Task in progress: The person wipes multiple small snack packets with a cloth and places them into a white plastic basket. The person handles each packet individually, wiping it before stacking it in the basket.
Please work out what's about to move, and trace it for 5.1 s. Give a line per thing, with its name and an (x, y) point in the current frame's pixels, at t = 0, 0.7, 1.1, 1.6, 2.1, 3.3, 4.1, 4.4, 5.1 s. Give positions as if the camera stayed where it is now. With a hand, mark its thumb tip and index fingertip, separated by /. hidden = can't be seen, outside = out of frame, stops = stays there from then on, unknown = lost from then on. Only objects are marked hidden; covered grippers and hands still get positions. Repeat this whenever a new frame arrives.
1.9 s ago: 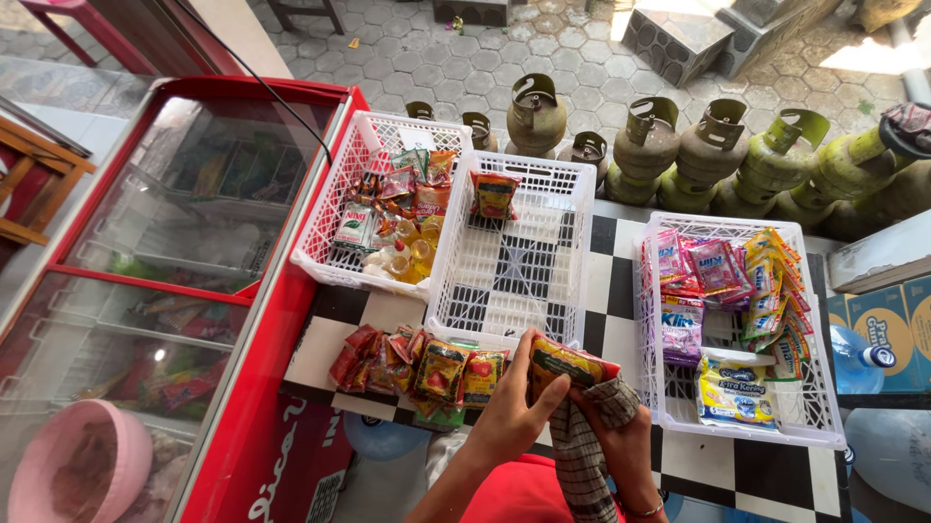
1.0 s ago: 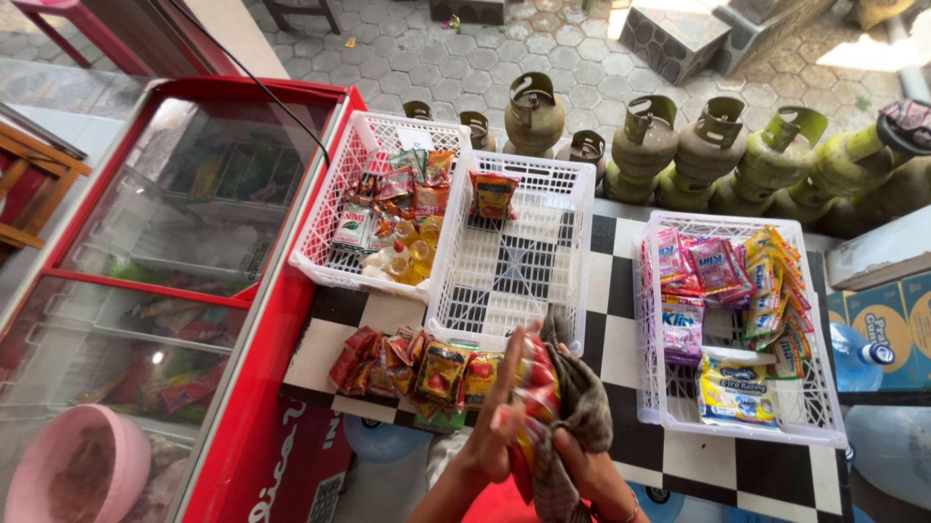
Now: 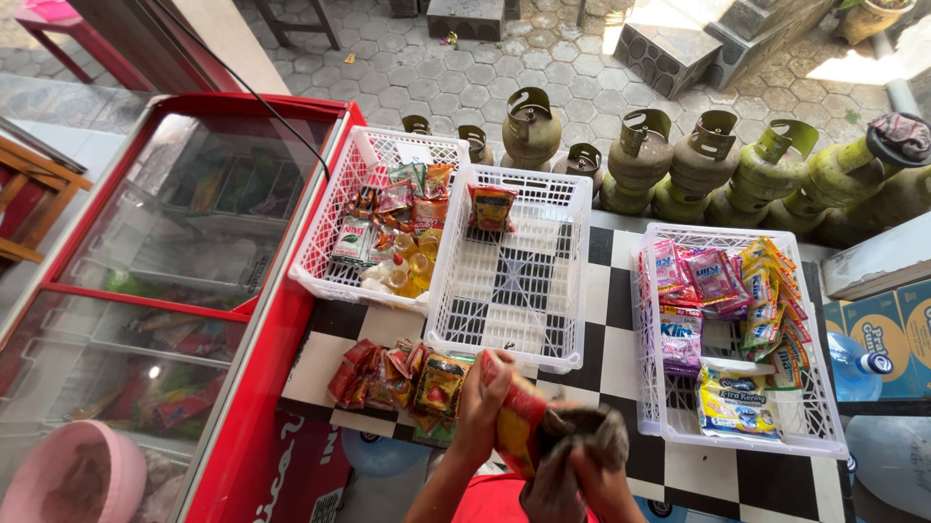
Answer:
gray checked cloth: (579, 450) (644, 393) (557, 398) (594, 396) (558, 360) (590, 422) stops
red and yellow snack packet bundle: (518, 417) (462, 425) (529, 418) (554, 387) (543, 425) (513, 368) (537, 204) (543, 214) (538, 217)
left hand: (507, 378)/(510, 363) (446, 393)/(444, 374) (507, 352)/(500, 373) (578, 412)/(537, 336) (527, 386)/(535, 352) (500, 367)/(493, 326) (523, 208)/(510, 197) (531, 243)/(518, 229) (455, 327)/(459, 322)
right hand: (571, 439)/(574, 411) (715, 375)/(670, 349) (545, 469)/(539, 388) (558, 420)/(562, 396) (568, 379)/(565, 338) (525, 373)/(513, 362) (546, 218)/(548, 212) (552, 221)/(556, 216) (546, 327)/(545, 317)

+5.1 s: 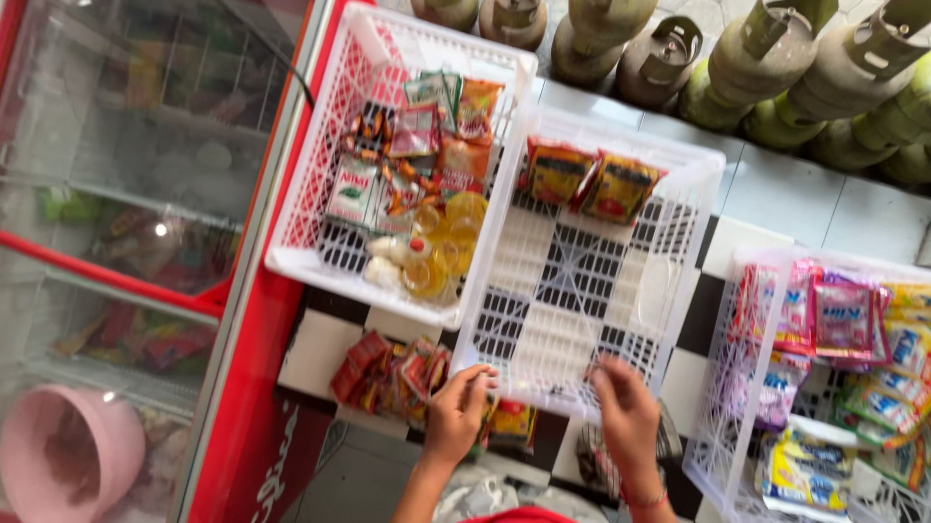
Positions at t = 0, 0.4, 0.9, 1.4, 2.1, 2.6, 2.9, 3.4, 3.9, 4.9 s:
gray checked cloth: (604, 453) (604, 453) (604, 453) (604, 453) (575, 454) (525, 501) (492, 491) (490, 522) (509, 469) (510, 505)
red and yellow snack packet bundle: (511, 420) (511, 420) (528, 438) (534, 503) (475, 465) outside (477, 457) (451, 493) (455, 514) outside
left hand: (483, 382)/(488, 368) (455, 471)/(454, 454) (474, 474)/(457, 439) (515, 484)/(527, 453) (451, 445)/(474, 417) (508, 507)/(530, 489) (465, 447)/(508, 457) (465, 475)/(509, 469) (448, 473)/(476, 465) outside/(512, 481)
right hand: (600, 381)/(600, 364) (514, 447)/(540, 419) (535, 439)/(542, 420) (545, 517)/(549, 483) (590, 487)/(595, 459) outside/(541, 519) outside outside (489, 514)/(511, 478) outside

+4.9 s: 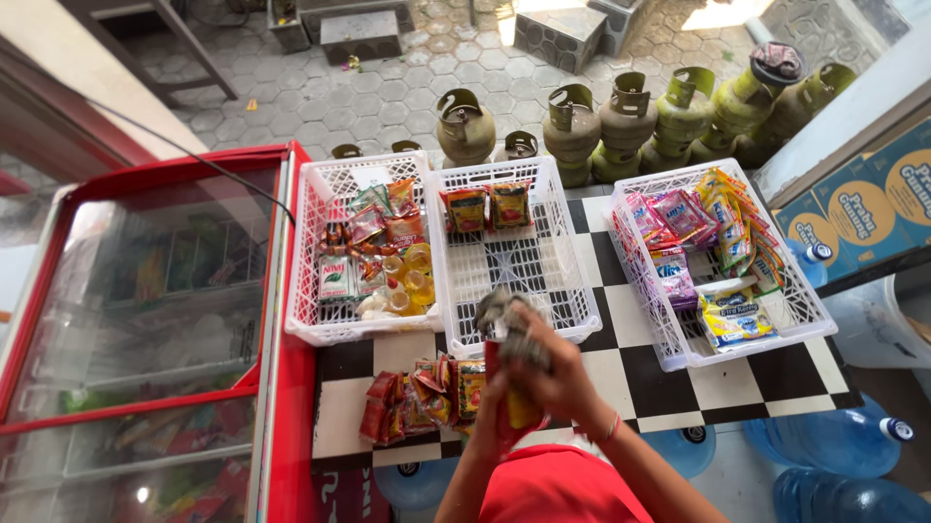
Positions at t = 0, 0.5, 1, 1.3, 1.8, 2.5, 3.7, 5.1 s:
gray checked cloth: (509, 327) (493, 355) (456, 343) (453, 302) (529, 343) (579, 350) (563, 321) (625, 332)
red and yellow snack packet bundle: (512, 400) (471, 366) (429, 368) (464, 369) (486, 337) (520, 371) (525, 367) (536, 358)
left hand: (498, 378)/(519, 356) (459, 344)/(491, 323) (409, 344)/(429, 326) (431, 352)/(458, 326) (491, 335)/(471, 309) (506, 363)/(518, 352) (508, 354)/(516, 333) (522, 341)/(526, 314)
right hand: (515, 364)/(513, 334) (490, 414)/(488, 373) (464, 389)/(457, 354) (462, 339)/(453, 309) (524, 368)/(514, 348) (565, 366)/(559, 346) (555, 355)/(550, 337) (610, 320)/(620, 304)

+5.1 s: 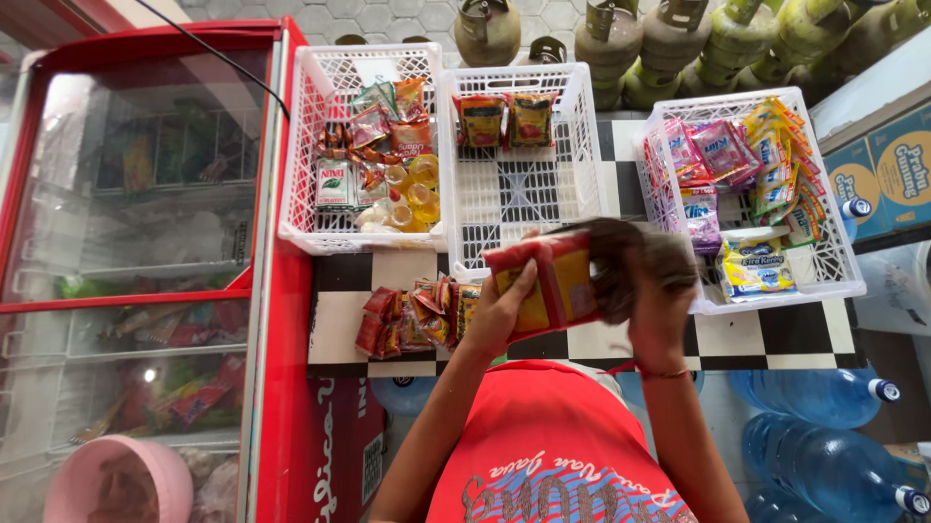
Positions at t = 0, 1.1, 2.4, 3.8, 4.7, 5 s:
gray checked cloth: (640, 264) (541, 299) (584, 319) stops
red and yellow snack packet bundle: (545, 285) (483, 267) (551, 283) (524, 132) stops
left hand: (532, 266)/(540, 238) (431, 253)/(457, 242) (547, 279)/(541, 264) (515, 154)/(496, 125) (482, 281)/(480, 279) (461, 332)/(448, 324)
right hand: (631, 251)/(645, 235) (543, 339)/(536, 306) (580, 312)/(596, 276) (534, 142)/(540, 135) (570, 288)/(573, 297) (495, 331)/(511, 309)

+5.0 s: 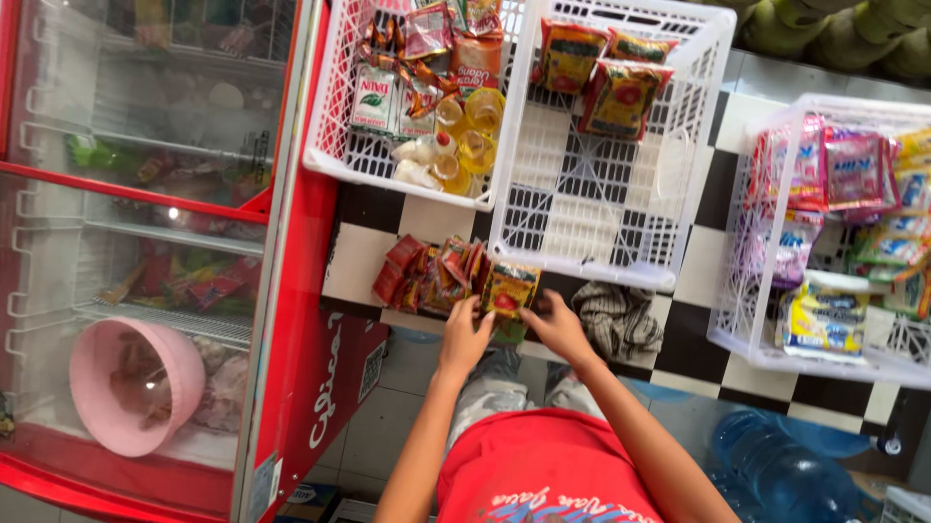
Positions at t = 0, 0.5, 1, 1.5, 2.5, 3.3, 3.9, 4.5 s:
gray checked cloth: (617, 320) (617, 320) (615, 311) (600, 302) (672, 317) (678, 354) (709, 348) (718, 329)
red and yellow snack packet bundle: (509, 292) (557, 319) (537, 337) (538, 357) (633, 345) (666, 335) (674, 350) (625, 354)
left hand: (490, 311)/(478, 295) (507, 338)/(496, 318) (539, 351)/(542, 330) (539, 377)/(534, 340) (638, 338)/(642, 313) (681, 359)/(693, 345) (724, 409)/(672, 338) (644, 368)/(639, 335)
right hand: (524, 312)/(547, 290) (556, 327)/(565, 313) (604, 326)/(623, 298) (624, 341)/(612, 317) (701, 372)/(709, 330) (733, 333)/(686, 306) (715, 374)/(718, 344) (726, 383)/(732, 357)

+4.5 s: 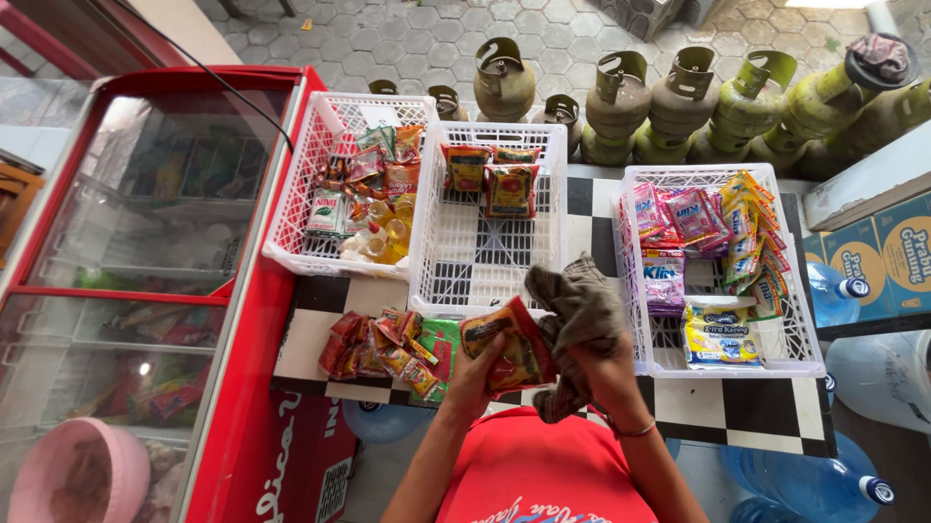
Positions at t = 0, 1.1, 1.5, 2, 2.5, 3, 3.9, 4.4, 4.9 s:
gray checked cloth: (579, 323) (514, 315) (542, 334) (570, 340) (588, 320) (526, 309) (537, 382) (564, 360) (580, 318)
red and yellow snack packet bundle: (506, 349) (511, 347) (513, 346) (521, 356) (492, 337) (497, 353) (550, 327) (519, 350) (491, 326)
left hand: (501, 336)/(504, 321) (501, 349)/(530, 336) (497, 323)/(495, 295) (498, 327)/(494, 295) (470, 319)/(492, 306) (495, 319)/(516, 318) (518, 314)/(495, 286) (497, 330)/(513, 309) (476, 309)/(488, 307)
right hand: (566, 341)/(569, 321) (508, 380)/(504, 344) (535, 363)/(528, 331) (535, 367)/(535, 333) (564, 334)/(572, 307) (517, 345)/(518, 311) (562, 342)/(552, 315) (533, 361)/(537, 331) (558, 335)/(569, 303)

